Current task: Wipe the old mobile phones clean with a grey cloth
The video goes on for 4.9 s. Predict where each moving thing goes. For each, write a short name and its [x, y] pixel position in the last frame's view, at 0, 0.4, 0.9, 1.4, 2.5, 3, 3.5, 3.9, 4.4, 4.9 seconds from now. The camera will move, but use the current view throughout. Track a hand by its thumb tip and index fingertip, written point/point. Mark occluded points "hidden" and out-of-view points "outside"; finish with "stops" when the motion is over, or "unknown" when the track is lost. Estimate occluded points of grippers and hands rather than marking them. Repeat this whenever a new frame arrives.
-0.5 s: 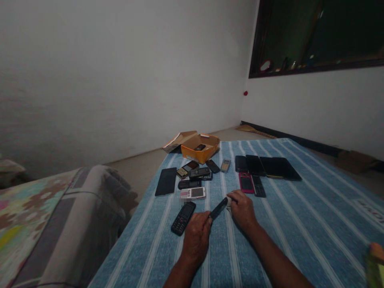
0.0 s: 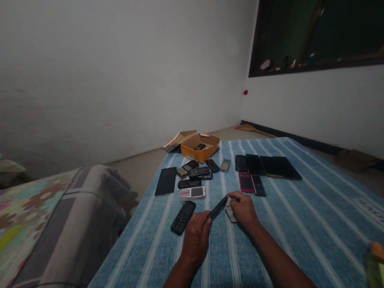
grey cloth: [230, 210] [229, 209] [213, 211] [226, 201] [226, 202] [216, 203] [211, 211] [226, 200] [231, 207] [221, 202]
right hand: [233, 203]/[224, 197] [233, 202]/[224, 197] [216, 215]/[208, 218] [227, 204]/[219, 206] [233, 201]/[222, 195] [217, 208]/[213, 214] [213, 215]/[207, 221] [229, 202]/[220, 201] [235, 203]/[225, 196] [223, 206]/[216, 209]

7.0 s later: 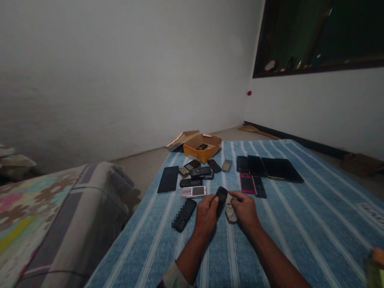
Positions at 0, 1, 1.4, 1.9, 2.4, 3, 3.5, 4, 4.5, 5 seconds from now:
small black keypad phone: [220, 200] [210, 195] [209, 195] [215, 196] [215, 197] [214, 199] [221, 205] [224, 206] [218, 213] [222, 211]
grey cloth: [231, 210] [218, 219] [220, 222] [225, 221] [224, 224] [227, 221] [225, 203] [225, 199] [227, 201] [228, 204]
left hand: [218, 197]/[223, 199] [207, 192]/[212, 193] [205, 192]/[210, 192] [211, 194]/[215, 195] [210, 194]/[215, 196] [211, 196]/[215, 199] [220, 203]/[226, 206] [223, 207]/[227, 210] [216, 214]/[220, 218] [218, 216]/[220, 219]
right hand: [233, 201]/[225, 194] [217, 214]/[212, 204] [218, 218]/[212, 210] [222, 215]/[219, 207] [220, 220]/[215, 212] [228, 215]/[221, 205] [231, 202]/[221, 195] [228, 204]/[220, 203] [223, 209]/[216, 207] [234, 203]/[225, 200]

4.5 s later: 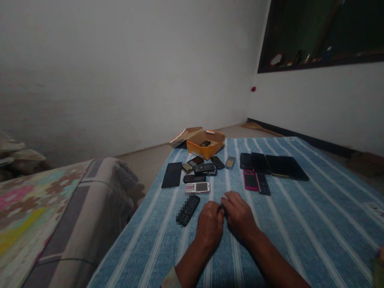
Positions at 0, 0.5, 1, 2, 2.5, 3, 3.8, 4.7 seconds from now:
right hand: [226, 205]/[219, 203] [237, 199]/[228, 196] [226, 205]/[218, 204] [235, 199]/[225, 197] [239, 199]/[228, 192] stops

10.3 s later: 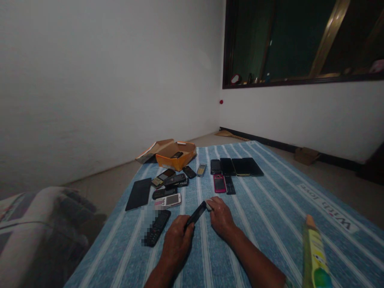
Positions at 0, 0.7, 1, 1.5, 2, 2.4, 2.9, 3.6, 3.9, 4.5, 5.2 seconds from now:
small black keypad phone: [196, 214] [196, 214] [200, 217] [236, 198] [240, 193] [243, 191] [246, 190] [240, 182] [239, 179] [240, 187] [240, 187]
grey cloth: [209, 206] [220, 223] [224, 227] [241, 228] [239, 226] [239, 226] [239, 227] [239, 228] [239, 227] [241, 231] [242, 233]
left hand: [191, 223]/[194, 223] [192, 223]/[194, 223] [196, 218]/[197, 221] [235, 193]/[235, 194] unknown
right hand: [215, 212]/[204, 206] [222, 225]/[213, 218] [229, 232]/[219, 225] [247, 229]/[238, 225] [245, 228]/[235, 224] [245, 228]/[234, 223] [245, 229]/[234, 225] [243, 229]/[234, 226] [243, 229]/[234, 226] [247, 233]/[237, 231] [246, 233]/[237, 229]

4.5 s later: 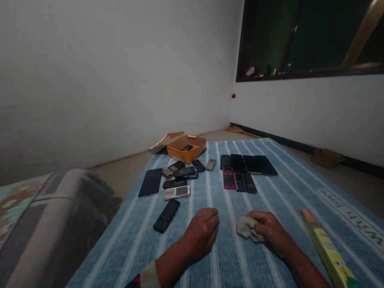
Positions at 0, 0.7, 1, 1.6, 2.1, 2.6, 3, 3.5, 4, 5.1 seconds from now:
grey cloth: [249, 229] [250, 230] [250, 231] [249, 230] [249, 230] [248, 227] [249, 227] [249, 227] [249, 226] [209, 231]
large white-backed smartphone: [151, 182] [151, 182] [151, 182] [152, 182] [148, 185] [209, 202] [215, 203] [212, 202] [224, 217] [221, 218]
left hand: [214, 228]/[221, 226] [202, 246]/[208, 245] [168, 201]/[170, 194] [159, 190]/[150, 184] [146, 185]/[150, 189] [197, 198]/[212, 200] [200, 200]/[219, 200] [198, 199]/[217, 199] [219, 238]/[221, 206] [212, 241]/[210, 212]
right hand: [256, 232]/[245, 228] [254, 231]/[245, 226] [253, 231]/[243, 226] [253, 231]/[243, 228] [253, 231]/[243, 227] [254, 230]/[244, 224] [254, 230]/[243, 223] [254, 230]/[242, 223] [255, 230]/[243, 224] [216, 245]/[206, 235]

